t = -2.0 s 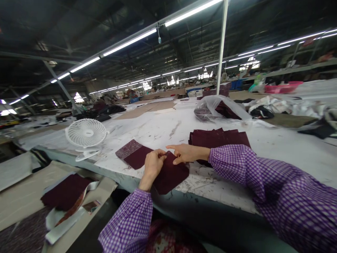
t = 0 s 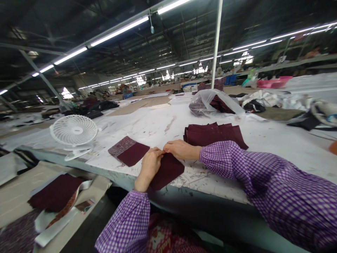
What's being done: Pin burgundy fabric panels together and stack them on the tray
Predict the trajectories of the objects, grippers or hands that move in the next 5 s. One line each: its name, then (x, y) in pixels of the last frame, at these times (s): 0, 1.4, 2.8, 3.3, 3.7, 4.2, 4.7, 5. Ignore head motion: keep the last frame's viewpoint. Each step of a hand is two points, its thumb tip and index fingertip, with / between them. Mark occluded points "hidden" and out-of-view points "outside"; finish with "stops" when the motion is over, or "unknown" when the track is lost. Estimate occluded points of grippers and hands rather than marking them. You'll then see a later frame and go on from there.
burgundy fabric panel: (167, 171) (160, 173) (202, 133) stops
burgundy fabric panel: (129, 151) (129, 151) (129, 147) (138, 152) (146, 156) (159, 162) (166, 171) (169, 170)
left hand: (160, 155)/(165, 155) (142, 164)/(145, 167) (126, 152)/(129, 151) unknown
right hand: (169, 151)/(165, 152) (166, 154)/(155, 161) (179, 121)/(175, 121) (133, 155)/(136, 152) (135, 155)/(136, 152) (161, 157)/(156, 148) (168, 161)/(155, 146) (169, 157)/(161, 145)

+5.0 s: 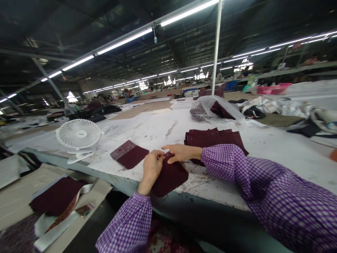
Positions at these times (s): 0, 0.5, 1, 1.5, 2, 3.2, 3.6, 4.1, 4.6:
left hand: (163, 156)/(165, 155) (167, 158)/(172, 158) (167, 159)/(171, 159) (167, 159)/(172, 159) (152, 165)/(156, 166) (147, 167)/(150, 169) (142, 164)/(145, 161) (139, 160)/(139, 159) (136, 163)/(138, 162)
right hand: (170, 161)/(162, 149) (175, 153)/(170, 154) (172, 151)/(167, 153) (172, 155)/(171, 157) (174, 158)/(172, 161) (168, 158)/(157, 166) (163, 162)/(150, 169) (164, 166)/(155, 152) (164, 164)/(161, 160)

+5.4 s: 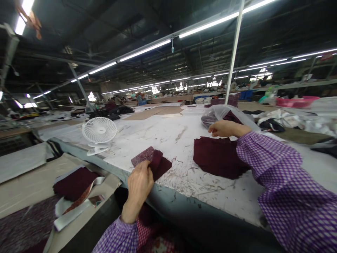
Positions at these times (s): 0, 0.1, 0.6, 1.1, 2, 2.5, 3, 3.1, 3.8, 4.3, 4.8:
burgundy fabric panel: (154, 160) (154, 161) (153, 160) (107, 164) (174, 172) (181, 185) (181, 187) (181, 187) (181, 187) (179, 185) (179, 185)
left hand: (148, 169)/(150, 163) (147, 167)/(148, 160) (147, 164)/(149, 165) (99, 164)/(99, 166) (153, 151)/(156, 151) (174, 165)/(178, 164) (175, 166)/(181, 165) (175, 166)/(182, 165) (174, 168)/(180, 168) (165, 169)/(169, 171) (159, 171)/(162, 174)

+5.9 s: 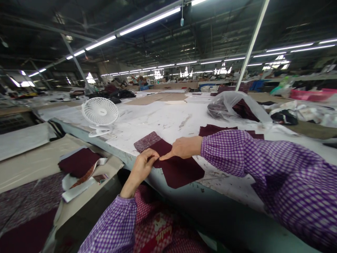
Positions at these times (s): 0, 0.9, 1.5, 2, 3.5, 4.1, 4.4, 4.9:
burgundy fabric panel: (181, 170) (221, 146) (219, 146) (220, 136) stops
burgundy fabric panel: (152, 143) (152, 143) (157, 146) (157, 148) (185, 169) (186, 171) (186, 170) (182, 170)
left hand: (157, 155)/(160, 159) (168, 157)/(167, 158) (157, 150)/(157, 151) (152, 147)/(151, 148) (177, 151)/(180, 147) (178, 152)/(184, 151) (178, 152)/(183, 153) (168, 155)/(172, 157)
right hand: (179, 151)/(163, 158) (215, 133)/(213, 131) (212, 137)/(212, 125) unknown

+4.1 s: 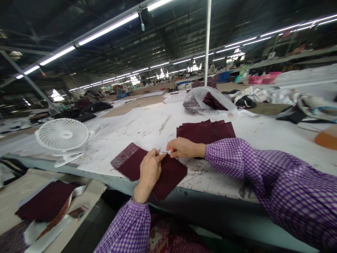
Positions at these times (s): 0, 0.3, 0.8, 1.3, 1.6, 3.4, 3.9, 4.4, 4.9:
burgundy fabric panel: (170, 176) (169, 175) (166, 176) (167, 176) (166, 177) (197, 132) stops
burgundy fabric panel: (130, 161) (130, 161) (130, 161) (130, 161) (130, 161) (131, 161) (63, 177) (153, 167) (166, 170)
left hand: (161, 157)/(167, 155) (161, 158)/(167, 157) (151, 164)/(156, 164) (148, 167)/(152, 167) (146, 169)/(148, 170) (126, 162)/(126, 163) (85, 177)/(79, 179) (155, 175)/(157, 175) (161, 152)/(158, 148)
right hand: (172, 156)/(168, 152) (171, 151)/(163, 153) (173, 155)/(165, 158) (170, 158)/(156, 163) (166, 159)/(152, 166) (142, 160)/(145, 158) (136, 161)/(142, 160) (163, 164)/(154, 151) (168, 160)/(159, 147)

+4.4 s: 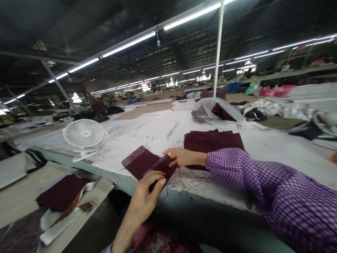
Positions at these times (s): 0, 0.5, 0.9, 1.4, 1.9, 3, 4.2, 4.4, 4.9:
burgundy fabric panel: (162, 169) (173, 175) (168, 173) (170, 176) (172, 177) (170, 178) stops
left hand: (162, 178)/(164, 178) (169, 157)/(166, 153) (153, 149)/(152, 147) (166, 159)/(167, 157) (167, 160)/(172, 159) (156, 165)/(160, 165) (151, 167)/(153, 166) (150, 167)/(152, 168) (145, 163)/(149, 163)
right hand: (170, 168)/(162, 155) (175, 165)/(167, 151) (175, 165)/(167, 153) (177, 163)/(170, 151) (181, 159)/(179, 161) (182, 159)/(172, 161) (170, 162)/(160, 165) (170, 161)/(159, 165) (165, 164)/(156, 160)

